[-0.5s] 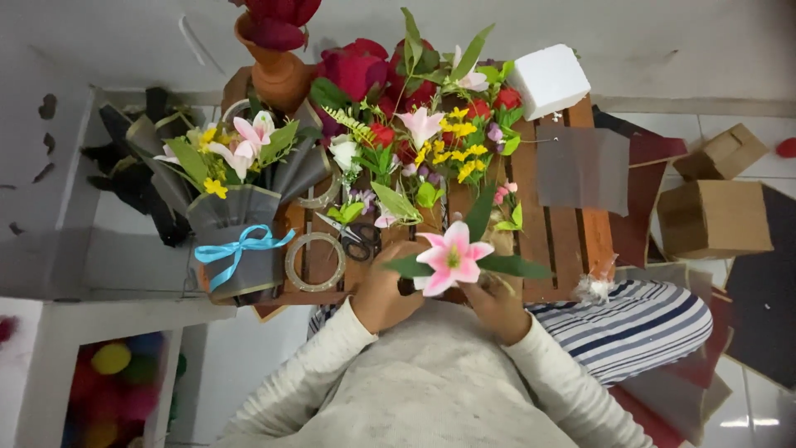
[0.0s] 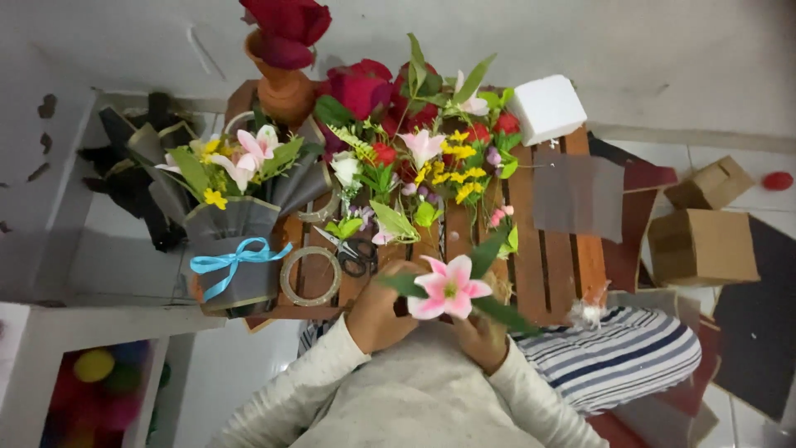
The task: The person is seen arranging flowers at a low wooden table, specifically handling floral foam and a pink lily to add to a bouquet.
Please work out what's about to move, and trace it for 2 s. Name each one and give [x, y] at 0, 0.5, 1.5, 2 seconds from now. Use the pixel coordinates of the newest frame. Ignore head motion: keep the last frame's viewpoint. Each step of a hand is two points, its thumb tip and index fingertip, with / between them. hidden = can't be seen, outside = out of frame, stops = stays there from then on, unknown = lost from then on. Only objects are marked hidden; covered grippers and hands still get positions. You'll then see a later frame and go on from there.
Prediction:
pink lily with green leaves: [450, 289] [481, 292] [464, 292] [464, 292]
left hand: [434, 303]/[436, 271] [427, 319]/[425, 260] [406, 327]/[412, 264] [389, 218]/[398, 214]
right hand: [451, 308]/[457, 318] [454, 316]/[472, 316] [477, 325]/[479, 280] [528, 222]/[512, 213]

